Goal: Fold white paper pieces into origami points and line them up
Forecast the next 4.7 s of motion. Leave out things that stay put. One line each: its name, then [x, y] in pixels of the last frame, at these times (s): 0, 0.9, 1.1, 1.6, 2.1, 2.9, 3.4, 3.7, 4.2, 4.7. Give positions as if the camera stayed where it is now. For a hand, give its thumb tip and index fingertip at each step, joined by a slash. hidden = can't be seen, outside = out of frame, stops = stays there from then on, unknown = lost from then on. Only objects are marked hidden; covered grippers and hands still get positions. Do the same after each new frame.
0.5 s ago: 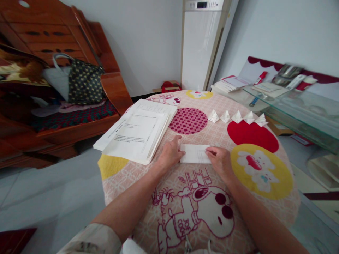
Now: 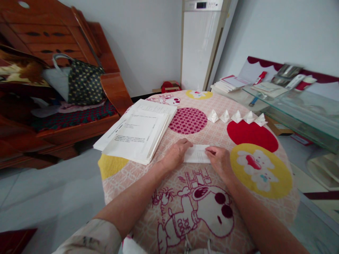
white folded paper: [197, 154] [199, 154] [199, 154] [198, 153] [197, 151] [197, 152] [193, 154] [192, 153] [191, 152] [189, 148]
left hand: [184, 151]/[193, 148] [193, 161]/[196, 152] [192, 162]/[196, 151] [192, 162]/[196, 151] [191, 162]/[196, 151] [193, 161]/[196, 151] [183, 163]/[191, 147] [175, 152]/[186, 140] [185, 145]/[189, 140] [180, 144]/[183, 139]
right hand: [207, 152]/[203, 152] [208, 152]/[206, 153] [208, 152]/[206, 153] [204, 151]/[200, 152] [200, 162]/[198, 164] [198, 161]/[198, 161] [197, 161]/[199, 160] [197, 161]/[199, 161] [196, 161]/[197, 161] [196, 157]/[193, 162]

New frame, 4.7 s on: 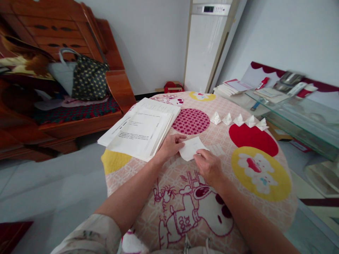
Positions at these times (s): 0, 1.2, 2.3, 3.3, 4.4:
left hand: [183, 144]/[186, 139] [186, 152]/[188, 145] [183, 148]/[183, 141] [183, 148]/[182, 142] [186, 152]/[197, 152]
right hand: [198, 157]/[194, 162] [200, 153]/[198, 148] stops

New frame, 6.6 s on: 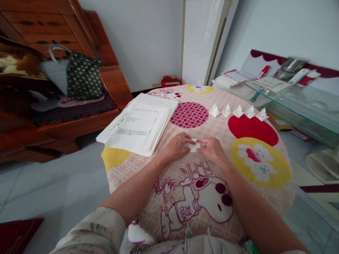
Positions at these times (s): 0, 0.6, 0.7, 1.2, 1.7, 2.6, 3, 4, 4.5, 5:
white folded paper: [193, 146] [190, 145] [191, 145] [194, 142] [194, 152] [190, 148] [190, 146] [184, 143] [187, 146] [192, 144]
left hand: [188, 149]/[195, 144] [175, 148]/[191, 145] [179, 146]/[190, 145] [189, 145]/[191, 147] [191, 145]/[193, 146] [192, 138]/[188, 143] [190, 138]/[187, 142] [184, 129]/[179, 133] [189, 131]/[184, 136] [189, 130]/[189, 135]
right hand: [198, 150]/[196, 141] [197, 150]/[196, 141] [197, 150]/[196, 141] [198, 148]/[196, 143] [197, 145]/[197, 151] [199, 144]/[199, 149] [200, 146]/[201, 151] [203, 143]/[203, 149] [198, 142]/[199, 146] [201, 143]/[201, 143]

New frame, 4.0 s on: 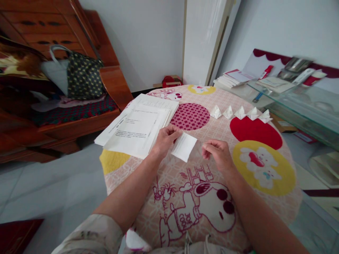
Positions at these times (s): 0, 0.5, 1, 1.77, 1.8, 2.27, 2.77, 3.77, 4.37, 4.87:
white folded paper: [184, 147] [188, 150] [192, 148] [198, 149] [198, 149] [200, 153] [200, 154] [199, 151] stops
left hand: [184, 132]/[180, 136] [190, 135]/[184, 139] [189, 133]/[189, 138] [186, 149]/[202, 146] [186, 149]/[200, 148] [189, 158]/[197, 161] [188, 159]/[196, 162] [190, 155]/[190, 156] [192, 151]/[191, 152] [192, 151]/[191, 152]
right hand: [204, 147]/[204, 152] [199, 146]/[200, 149] [202, 146]/[202, 146] [210, 151]/[206, 153] [210, 151]/[206, 153] [215, 153]/[208, 155] [209, 157]/[207, 159] [202, 167]/[198, 169] unknown

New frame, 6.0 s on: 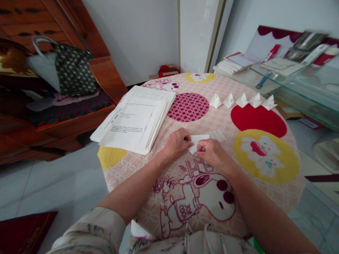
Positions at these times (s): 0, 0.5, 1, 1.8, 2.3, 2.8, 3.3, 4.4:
right hand: [196, 153]/[200, 155] [200, 154]/[200, 156] [199, 153]/[200, 155] [194, 152]/[198, 153] [194, 152]/[193, 150] [194, 152]/[194, 152] [194, 152]/[192, 147] [194, 152]/[193, 150]

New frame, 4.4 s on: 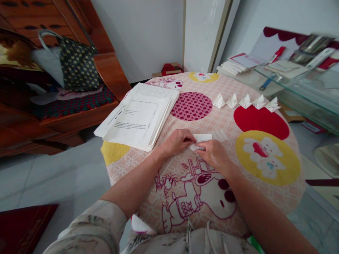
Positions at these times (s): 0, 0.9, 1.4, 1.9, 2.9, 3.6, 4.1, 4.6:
left hand: [190, 142]/[195, 144] [190, 142]/[194, 144] [192, 144]/[193, 144] [192, 146]/[194, 149] [192, 156]/[196, 158] [193, 159]/[199, 158] stops
right hand: [196, 151]/[194, 149] [203, 159]/[208, 166] [204, 154]/[197, 153] [208, 150]/[202, 153] [198, 141]/[199, 146] stops

